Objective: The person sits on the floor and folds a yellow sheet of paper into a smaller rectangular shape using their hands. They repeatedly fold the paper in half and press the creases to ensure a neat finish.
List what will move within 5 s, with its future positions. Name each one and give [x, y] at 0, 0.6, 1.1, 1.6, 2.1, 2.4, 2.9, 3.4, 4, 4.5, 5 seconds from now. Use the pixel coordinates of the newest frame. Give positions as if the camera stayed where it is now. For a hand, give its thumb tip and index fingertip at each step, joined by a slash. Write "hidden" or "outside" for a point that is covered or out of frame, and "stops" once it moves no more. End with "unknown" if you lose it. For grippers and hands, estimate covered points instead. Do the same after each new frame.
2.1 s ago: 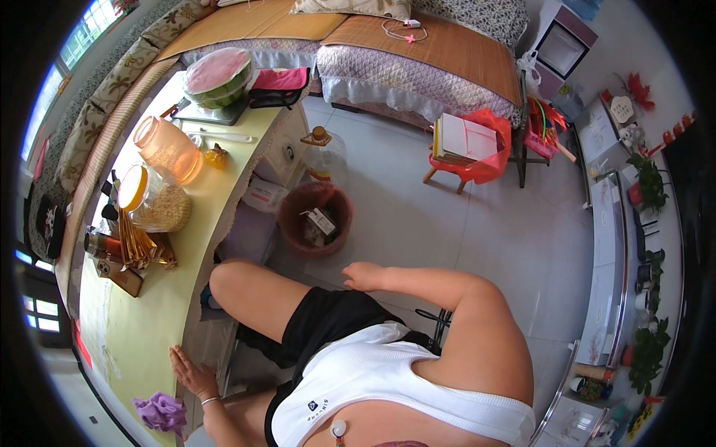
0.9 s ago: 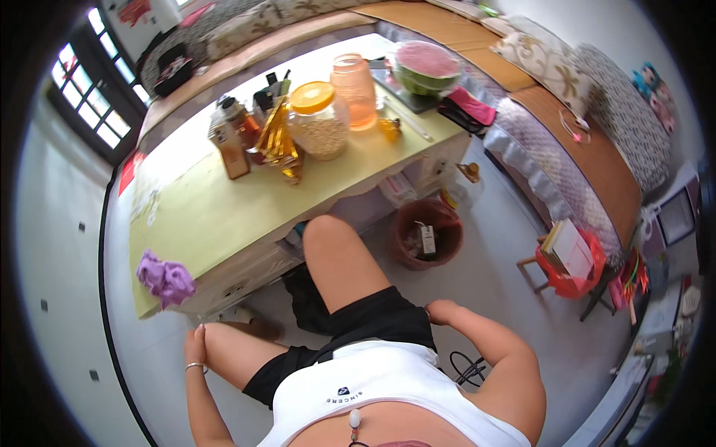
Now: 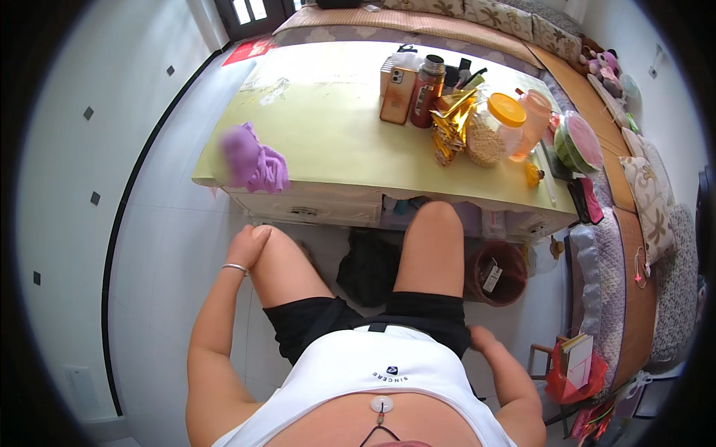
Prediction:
small wooden chair: hidden [376, 287] [376, 287] [376, 287] [371, 343] [369, 367] [366, 397] [375, 402] [438, 415] [412, 430] [430, 429]
left hand: [268, 230]/[255, 234] [285, 258]/[298, 239] [271, 252]/[288, 243] [286, 281]/[309, 276] [380, 222]/[398, 197] [380, 214]/[398, 187] [373, 206]/[398, 179] [364, 203]/[386, 174] [365, 209]/[387, 174] [359, 202]/[390, 169] [388, 222]/[386, 204]
right hand: [465, 333]/[466, 330] [474, 209]/[452, 197] [480, 225]/[459, 221] [462, 213]/[447, 204] [447, 203]/[435, 188] [439, 201]/[427, 184] outside outside outside outside outside

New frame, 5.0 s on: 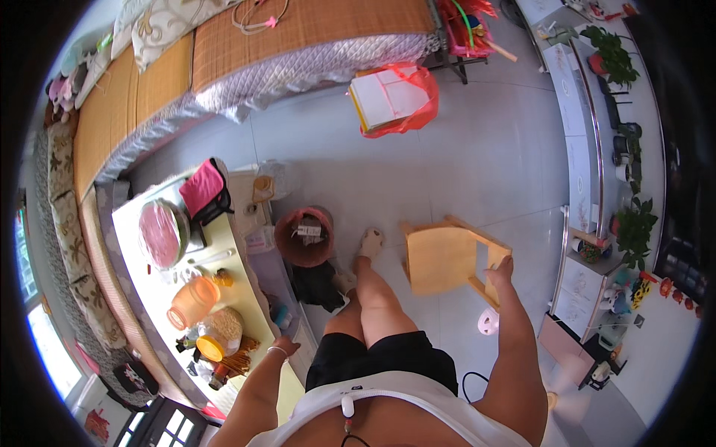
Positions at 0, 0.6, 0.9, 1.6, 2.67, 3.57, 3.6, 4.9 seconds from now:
small wooden chair: [450, 257] [455, 258] [455, 255] [468, 235] [468, 235] hidden hidden [439, 267]
thin red ribbon: hidden hidden hidden hidden [456, 88] [311, 275] [314, 286] [352, 345]
left hand: [302, 345]/[289, 341] [320, 267]/[311, 263] [345, 206]/[336, 196] [330, 189]/[321, 187] [380, 210]/[371, 212] [314, 284]/[322, 284] [322, 297]/[329, 297] [357, 355]/[358, 353]
right hand: [481, 270]/[508, 251] [468, 275]/[497, 257] [463, 280]/[492, 261] [495, 195]/[497, 197] [454, 99]/[457, 104] [411, 183]/[410, 186] [411, 179]/[410, 182] [400, 295]/[403, 288]

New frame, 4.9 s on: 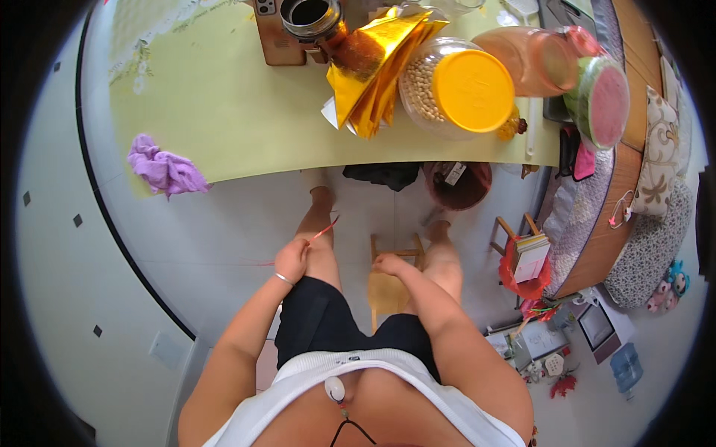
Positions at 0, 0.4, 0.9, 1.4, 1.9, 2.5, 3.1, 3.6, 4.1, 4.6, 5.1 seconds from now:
small wooden chair: [389, 291] [379, 296] [374, 306] [379, 297] [385, 266] [367, 269] [356, 245] stops
thin red ribbon: [319, 235] [325, 237] [311, 236] [298, 232] [296, 232] [317, 226] [368, 209] [368, 186] [348, 159] [367, 164] [338, 158]
left hand: [307, 246]/[307, 244] [312, 249]/[312, 247] [302, 246]/[303, 243] [287, 242]/[289, 239] [286, 242]/[287, 239] [301, 233]/[301, 232] [361, 214]/[355, 214] [343, 194]/[346, 194] [332, 170]/[333, 171] [309, 156]/[313, 155] [276, 164]/[280, 164]
right hand: [371, 266]/[373, 264] [372, 278]/[377, 274] [371, 283]/[375, 279] [356, 293]/[359, 288] [324, 262]/[327, 255] [326, 222]/[329, 220] [404, 212]/[398, 206] [392, 179]/[387, 171] [383, 154]/[380, 144] [437, 197]/[441, 188] [504, 252]/[506, 254]

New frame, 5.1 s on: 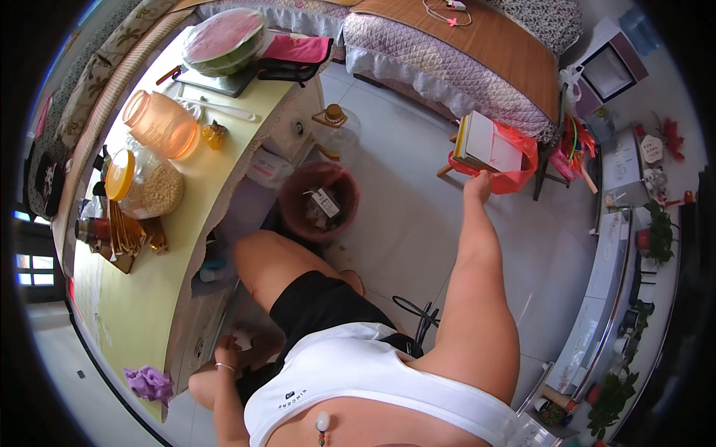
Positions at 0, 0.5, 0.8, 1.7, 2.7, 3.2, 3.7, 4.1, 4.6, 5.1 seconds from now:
thin red ribbon: [253, 295] [242, 311] [241, 314] [243, 316] [237, 305] [229, 320] [219, 339] [207, 350] [213, 340] [222, 333]
stack of gold foil paper with white backing: [492, 143] [493, 143] [497, 141] [497, 139] [427, 118] [267, 233] [129, 369] [124, 337] [146, 323] [142, 331]
left hand: [231, 340]/[235, 338] [215, 356]/[217, 352] [216, 355]/[218, 353] [216, 350]/[219, 349] [223, 349]/[225, 345] [232, 345]/[232, 339] [225, 359]/[224, 352] [222, 372]/[222, 365] [222, 359]/[223, 352] [227, 349]/[227, 344]
right hand: [471, 175]/[477, 173] [470, 155]/[480, 152] [485, 149]/[489, 154] [494, 154]/[491, 161] [461, 110]/[454, 108] [294, 172]/[281, 175] [83, 330]/[86, 322] [143, 318]/[135, 321] [178, 299]/[171, 308] [175, 310]/[169, 309]

